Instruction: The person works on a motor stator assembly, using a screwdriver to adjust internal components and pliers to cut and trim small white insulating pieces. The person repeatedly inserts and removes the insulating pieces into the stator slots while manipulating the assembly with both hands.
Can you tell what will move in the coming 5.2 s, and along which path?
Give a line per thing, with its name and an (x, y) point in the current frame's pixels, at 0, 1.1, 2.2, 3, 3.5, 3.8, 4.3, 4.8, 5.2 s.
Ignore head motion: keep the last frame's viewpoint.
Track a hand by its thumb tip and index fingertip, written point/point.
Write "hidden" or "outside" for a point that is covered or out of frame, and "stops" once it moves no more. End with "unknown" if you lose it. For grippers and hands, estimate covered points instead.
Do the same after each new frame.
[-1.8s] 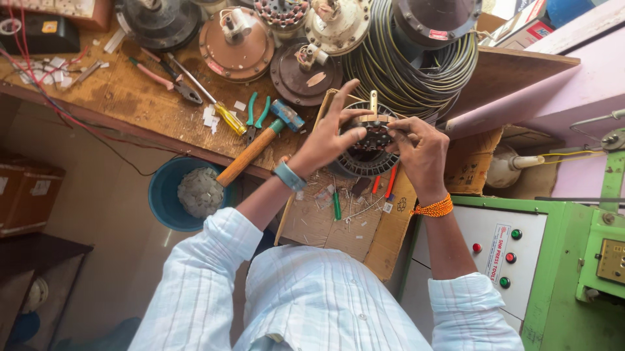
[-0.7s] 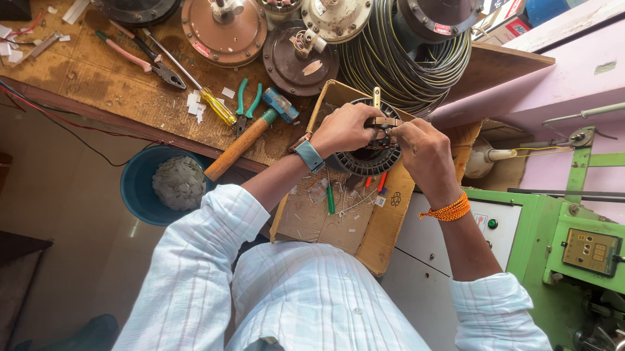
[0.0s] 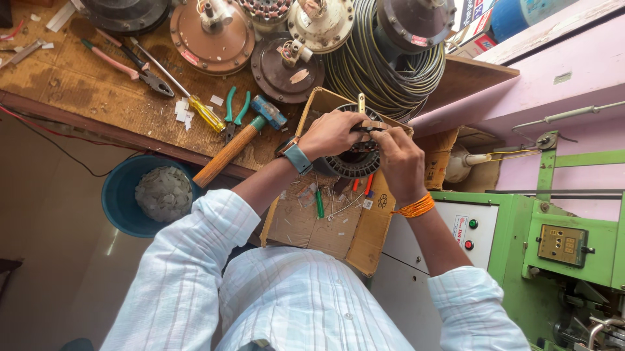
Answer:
copper-wound stator with shaft: (366, 128) (364, 151) (371, 142) (366, 132) stops
left hand: (367, 137)/(369, 126) (366, 160)/(354, 139) (366, 155)/(367, 128) (365, 141)/(358, 135) (355, 141)/(358, 131) (355, 138)/(358, 130) (352, 138)/(358, 132) (356, 138)/(357, 131) (357, 138)/(358, 131)
right hand: (379, 138)/(374, 131) (367, 160)/(376, 137) (374, 159)/(391, 137) (378, 144)/(380, 137) (379, 141)/(378, 133) (382, 143)/(378, 132) (377, 137)/(381, 133) (377, 138)/(381, 131) (375, 141)/(380, 137)

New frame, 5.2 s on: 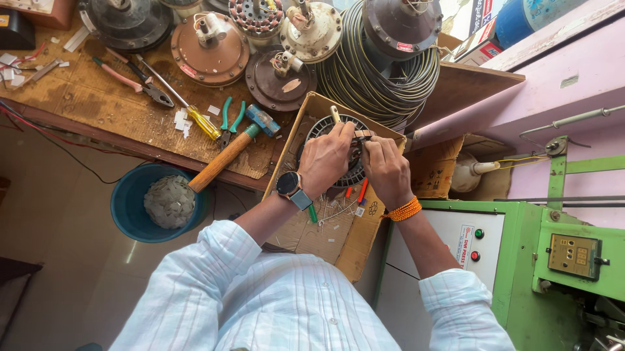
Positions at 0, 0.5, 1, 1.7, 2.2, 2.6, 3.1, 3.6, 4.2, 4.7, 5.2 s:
copper-wound stator with shaft: (352, 137) (350, 156) (346, 149) (343, 142) (347, 137) (349, 146) (353, 137) (350, 132) (348, 137) (342, 138) (348, 139)
small white insulating piece: hidden (410, 175) (377, 194) hidden hidden (367, 169) hidden hidden hidden hidden hidden
left hand: (346, 145)/(346, 138) (353, 156)/(358, 159) (349, 172)/(357, 136) (335, 151)/(375, 111) (351, 146)/(371, 107) (341, 150)/(375, 120) (356, 142)/(376, 114) (354, 136)/(367, 121) (357, 153)/(371, 124) (351, 147)/(358, 135) (358, 144)/(361, 128)
right hand: (364, 147)/(368, 144) (412, 177)/(416, 176) (386, 191)/(388, 186) (361, 160)/(363, 163) (357, 158)/(362, 161) (368, 165)/(372, 166) (358, 158)/(363, 163) (358, 148)/(364, 149) (356, 153)/(362, 158) (353, 153)/(359, 159) (359, 155)/(363, 154)

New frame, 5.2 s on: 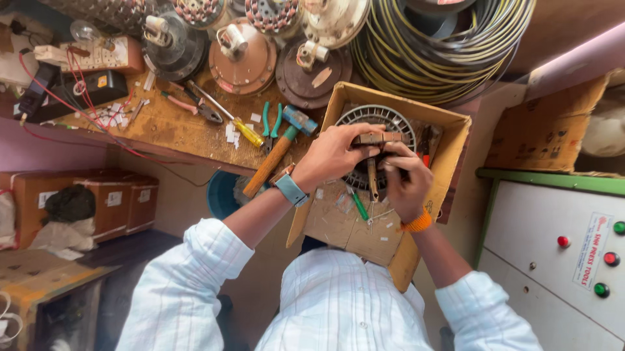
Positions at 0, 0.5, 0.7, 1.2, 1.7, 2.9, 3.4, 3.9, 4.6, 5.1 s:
copper-wound stator with shaft: (376, 139) (377, 140) (376, 140) (377, 141) (376, 142) (369, 168) (370, 160) (370, 160) (373, 143) (375, 138)
small white insulating piece: hidden (394, 149) (392, 150) (384, 150) (380, 151) (406, 188) (366, 210) (359, 210) (390, 149) (389, 145)
left hand: (378, 151)/(384, 129) (377, 154)/(382, 135) (377, 154)/(381, 135) (376, 154)/(380, 136) (378, 155)/(380, 136) (369, 189)/(379, 151) (363, 217)/(365, 205) (358, 213)/(355, 182) (369, 155)/(375, 101) (374, 150)/(381, 120)
right hand: (387, 160)/(391, 159) (399, 149)/(405, 149) (398, 150)/(401, 145) (391, 152)/(392, 146) (388, 155)/(388, 153) (408, 193)/(406, 190) (376, 208)/(375, 206) (364, 212)/(364, 209) (395, 149)/(400, 146) (397, 144)/(396, 142)

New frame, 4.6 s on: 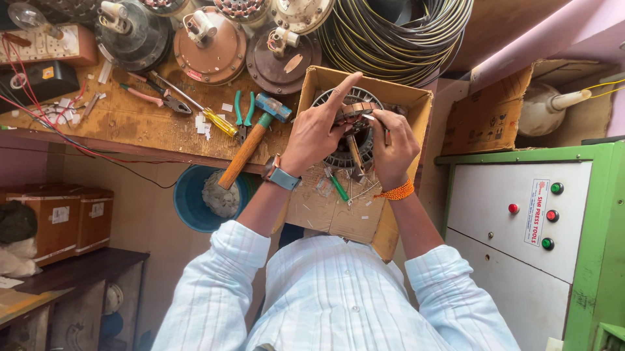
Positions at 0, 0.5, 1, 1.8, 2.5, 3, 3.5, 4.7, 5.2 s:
copper-wound stator with shaft: (352, 114) (353, 110) (350, 110) (354, 117) (353, 119) (353, 120) (357, 135) (352, 136) (351, 141)
small white insulating piece: (368, 117) (366, 114) (361, 112) (364, 119) (356, 123) (357, 133) (357, 142) hidden hidden
left hand: (348, 127)/(352, 70) (353, 121)/(358, 91) (354, 117)/(359, 102) (360, 126)/(362, 113) (357, 128)/(359, 119) (354, 131)/(356, 124) (350, 153)/(361, 119) (353, 144)/(339, 128) (351, 150)/(342, 134)
right hand: (372, 117)/(377, 112) (373, 114)/(373, 110) (365, 112)/(367, 107) (370, 123)/(372, 117) (365, 129)/(357, 122) (367, 132)/(358, 123) (364, 142)/(367, 122) (354, 143)/(357, 124) (352, 142)/(360, 127)

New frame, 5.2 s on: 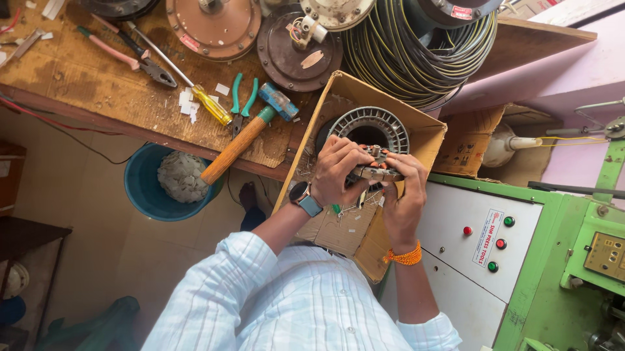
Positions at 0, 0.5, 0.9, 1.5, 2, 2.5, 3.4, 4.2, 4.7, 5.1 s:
copper-wound stator with shaft: (374, 170) (381, 152) (363, 131) (370, 146) (379, 150) (368, 154) (371, 156) (361, 152) (359, 142) (356, 146)
green-handled screwdriver: (335, 206) (335, 206) (335, 206) (320, 185) (367, 196) (421, 197) (415, 185) (403, 182) (430, 175) (428, 191)
left hand: (373, 179)/(368, 162) (364, 166)/(376, 142) (348, 133)/(357, 118) (352, 160)/(366, 129) (365, 159)/(368, 120) (372, 168)/(380, 147) (379, 167)/(382, 146) (371, 164)/(381, 149) (361, 156)/(370, 128) (344, 155)/(359, 139)
right hand: (380, 175)/(390, 159) (452, 167)/(449, 160) (439, 154)/(438, 151) (320, 202)/(318, 173) (366, 200)/(385, 182) (425, 210)/(439, 202) (418, 195)/(430, 190) (401, 189)/(410, 190) (430, 182)/(451, 162) (425, 202)/(479, 179)

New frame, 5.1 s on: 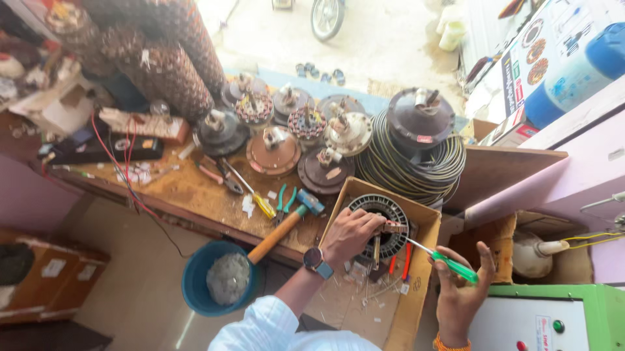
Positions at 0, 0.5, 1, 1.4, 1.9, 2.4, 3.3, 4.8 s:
green-handled screwdriver: (440, 257) (430, 261) (424, 251) (429, 252) (425, 248) (409, 262) (402, 246) (422, 256)
left hand: (374, 235)/(383, 222) (379, 235)/(386, 218) (378, 234)/(391, 223) (386, 246)/(397, 224) (389, 249)/(400, 224) (387, 244)/(396, 228) stops
right hand: (437, 261)/(473, 242) (427, 261)/(448, 254) (419, 252)/(436, 246) (423, 254)/(440, 249) (420, 248)/(435, 240) (403, 260)/(417, 264) (400, 248)/(410, 243) (419, 252)/(440, 246)

